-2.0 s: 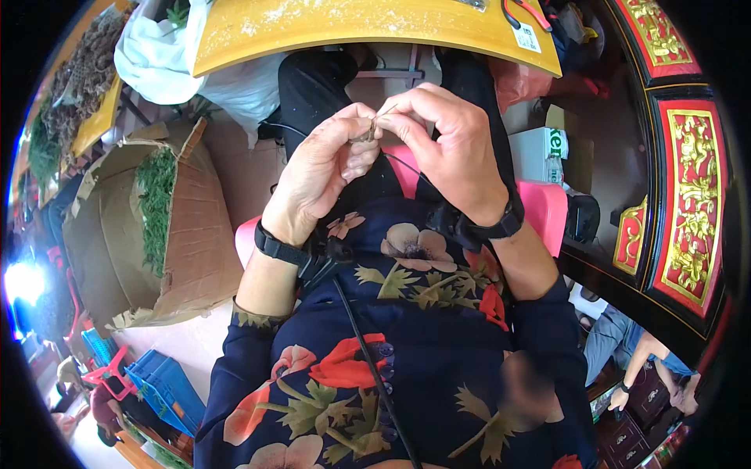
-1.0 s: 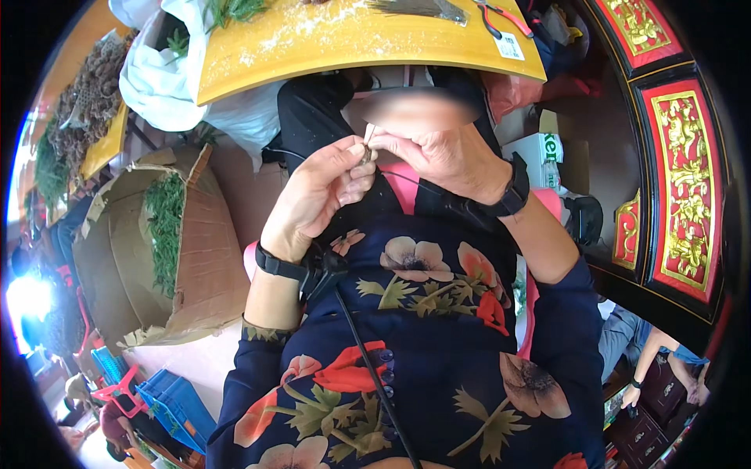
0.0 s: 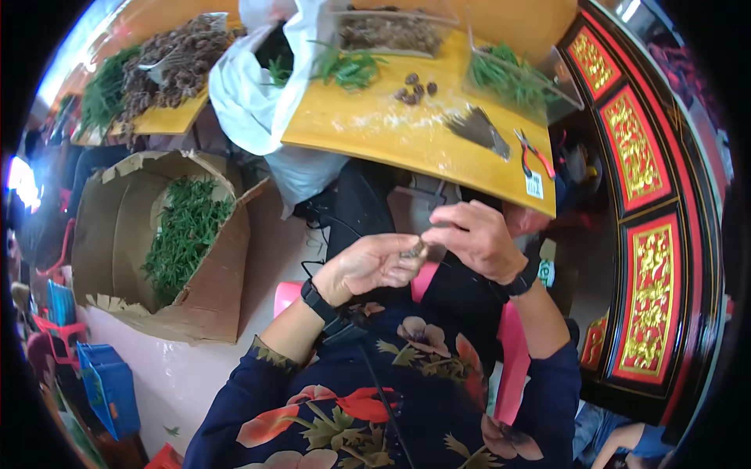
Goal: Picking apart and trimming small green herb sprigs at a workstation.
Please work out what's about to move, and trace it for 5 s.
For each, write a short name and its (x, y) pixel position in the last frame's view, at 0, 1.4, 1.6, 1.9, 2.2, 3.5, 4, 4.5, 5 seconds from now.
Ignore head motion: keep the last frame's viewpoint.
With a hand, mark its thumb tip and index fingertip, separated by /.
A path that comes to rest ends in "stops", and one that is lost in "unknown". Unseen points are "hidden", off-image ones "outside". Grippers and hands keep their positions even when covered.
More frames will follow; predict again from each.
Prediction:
small pine cone on wire stem: (414, 249) (426, 227) (425, 227) (450, 233) (462, 233) hidden (460, 236) (456, 237) (450, 234)
green fir-like sprig: hidden hidden hidden hidden hidden hidden hidden (349, 77) (368, 86)
small pile of green sprigs: (349, 68) (349, 68) (349, 68) (349, 68) (349, 68) (398, 81) (368, 95) (371, 99) (376, 96)
left hand: (412, 236)/(423, 254) (429, 230)/(421, 228) (430, 232)/(421, 228) (431, 216)/(427, 206) (367, 96)/(357, 96) (380, 75)/(363, 74) (358, 82)/(345, 69) (339, 64)/(339, 65) (357, 91)/(373, 84)
right hand: (444, 240)/(432, 237) (439, 223)/(434, 224) (437, 222)/(431, 221) (465, 229)/(459, 226) (470, 234)/(466, 232) (479, 235)/(478, 235) (465, 235)/(463, 236) (464, 234)/(460, 236) (468, 225)/(462, 224)

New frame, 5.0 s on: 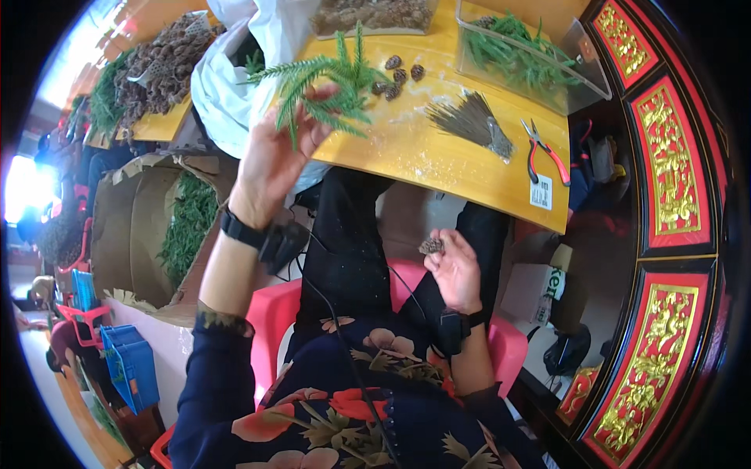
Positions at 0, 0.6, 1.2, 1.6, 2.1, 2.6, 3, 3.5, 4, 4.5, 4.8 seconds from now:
small pine cone on wire stem: (431, 246) (400, 215) (419, 219) (431, 222) (420, 240) (417, 257) (447, 268) (400, 289) (414, 273) (435, 257) (429, 258)
green fir-like sprig: (307, 91) (403, 170) (411, 200) (401, 212) (409, 222) (400, 247) (401, 258) (376, 248) (396, 235) (404, 250) (399, 253)
left hand: (293, 102)/(315, 88) (376, 182)/(391, 165) (402, 215)/(418, 193) (391, 202)/(392, 189) (406, 210)/(409, 201) (395, 214)/(405, 206) (389, 223)/(401, 221) (368, 223)/(381, 216) (378, 231)/(384, 220) (385, 246)/(393, 234) (385, 242)/(401, 237)
right hand: (453, 237)/(446, 235) (423, 208)/(420, 204) (423, 237)/(428, 229) (442, 219)/(445, 215) (436, 230)/(440, 228) (433, 236)/(435, 239) (466, 250)/(458, 248) (412, 270)/(406, 269) (428, 254)/(416, 252) (455, 237)/(435, 231) (447, 239)/(429, 232)

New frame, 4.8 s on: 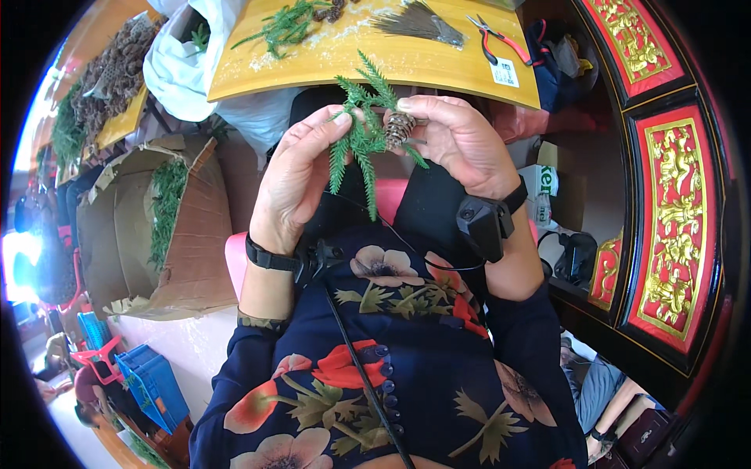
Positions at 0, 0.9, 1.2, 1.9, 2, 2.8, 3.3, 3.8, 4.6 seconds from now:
small pine cone on wire stem: (398, 129) (384, 135) (380, 136) (363, 122) (360, 124) (362, 132) (357, 121) (364, 140) (376, 172)
green fir-like sprig: (363, 127) (360, 108) (371, 114) (355, 112) (354, 110) (355, 99) (348, 97) (372, 107) (372, 174)
left hand: (344, 116)/(361, 112) (351, 115)/(356, 107) (350, 115)/(364, 110) (321, 109)/(336, 100) (323, 107)/(339, 99) (351, 120)/(341, 111) (347, 116)/(338, 107) (381, 132)/(373, 122) (373, 144)/(376, 138)
right hand: (411, 104)/(391, 104) (393, 120)/(402, 114) (389, 122)/(398, 116) (366, 138)/(367, 113) (369, 133)/(365, 111) (371, 133)/(376, 121) (375, 130)/(381, 110) (394, 113)/(392, 107) (391, 135)/(385, 123)

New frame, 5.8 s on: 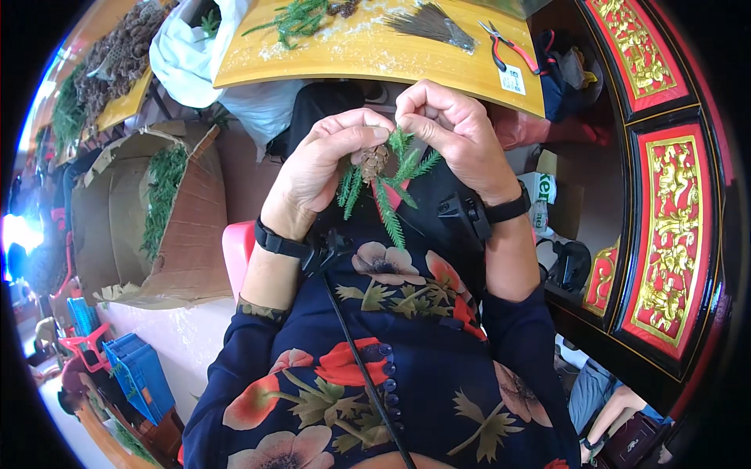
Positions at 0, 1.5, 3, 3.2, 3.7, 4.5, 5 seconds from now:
green fir-like sprig: (385, 176) (392, 176) (388, 132) (372, 128) (357, 116) (350, 119) (351, 121)
bundle of brown wires: (431, 27) (431, 27) (431, 27) (431, 27) (430, 23) (444, 29) (451, 34)
left hand: (380, 134)/(391, 133) (380, 136)/(400, 133) (380, 122)/(385, 118) (368, 115)/(371, 110) (352, 106)/(353, 102) (343, 101)/(344, 96) (342, 102)/(344, 98)
right hand: (404, 125)/(404, 125) (406, 138)/(401, 130) (485, 45)/(505, 35) (497, 52)/(521, 47) (472, 44)/(507, 51) (484, 59)/(506, 55) (490, 65)/(511, 65)

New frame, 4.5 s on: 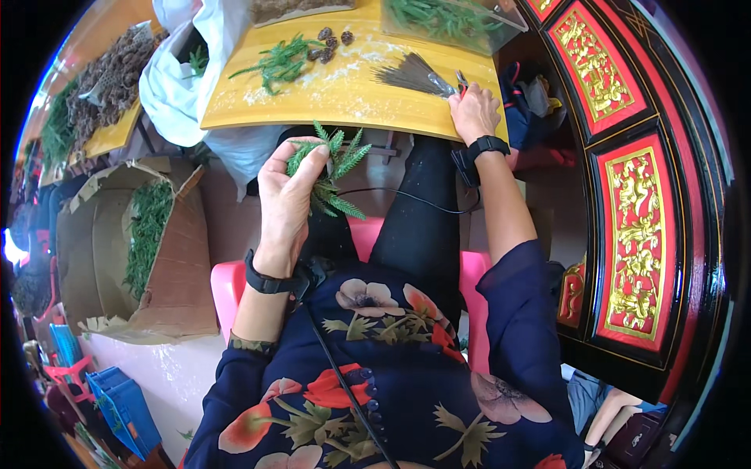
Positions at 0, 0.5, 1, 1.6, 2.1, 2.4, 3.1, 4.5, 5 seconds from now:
green fir-like sprig: (331, 166) (331, 167) (334, 167) (335, 168) (334, 167) (337, 171) (354, 196) (347, 190) (345, 193)
red and black pliers: (462, 87) (476, 93) (497, 100) (523, 90) (460, 103) (448, 74) (361, 179) (388, 162) (404, 150)
bundle of brown wires: (415, 76) (421, 82) (435, 87) (439, 90) (428, 84) (420, 76) stops
left hand: (324, 150)/(325, 144) (324, 151)/(325, 146) (325, 150)/(327, 146) (324, 151)/(327, 146) (324, 151)/(327, 147) (327, 155)/(330, 151) (357, 168)/(363, 159) (337, 159)/(343, 156) (334, 163)/(342, 158)
right hand: (452, 98)/(474, 92) (458, 103)/(478, 101) (473, 98)/(478, 107) (500, 84)/(518, 97) (448, 103)/(464, 113) (437, 75)/(451, 86) (383, 176)/(355, 163) (382, 177)/(381, 154) (393, 168)/(389, 143)

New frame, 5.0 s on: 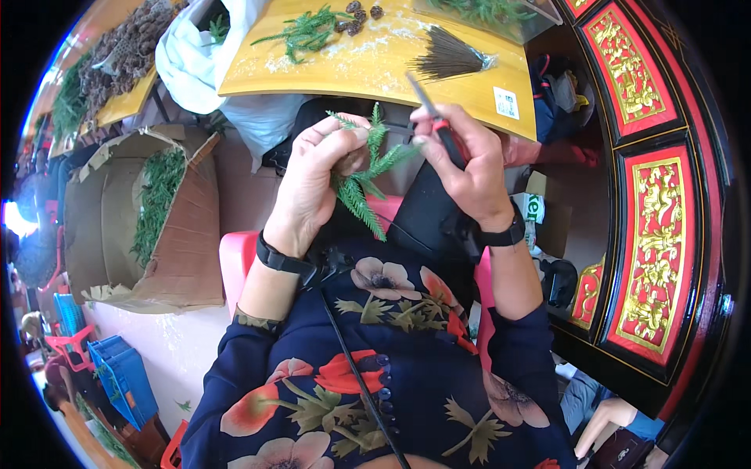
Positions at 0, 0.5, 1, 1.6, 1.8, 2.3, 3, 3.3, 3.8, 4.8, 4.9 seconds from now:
green fir-like sprig: (367, 166) (365, 148) (369, 146) (373, 172) (369, 172) (372, 180) (371, 189) (363, 190) (362, 191) (360, 164) (360, 164)
red and black pliers: (439, 123) (426, 116) (436, 117) (436, 130) (431, 146) (431, 148) (433, 148) (428, 148) (418, 148) (416, 139) (428, 130)
left hand: (358, 134)/(366, 129) (370, 136)/(370, 127) (372, 142)/(373, 129) (373, 142)/(377, 132) (373, 144)/(378, 135) (366, 146)/(380, 139) (367, 151)/(384, 148) (349, 153)/(377, 153) (354, 156)/(387, 150) (367, 132)/(370, 130) (369, 133)/(372, 131)
right hand: (420, 144)/(418, 118) (387, 140)/(397, 113) (392, 139)/(407, 114) (422, 147)/(421, 124) (430, 156)/(423, 126) (442, 163)/(412, 130) (442, 158)/(417, 131) (442, 159)/(414, 133) (436, 156)/(412, 131) (426, 158)/(418, 127) (436, 153)/(425, 119)

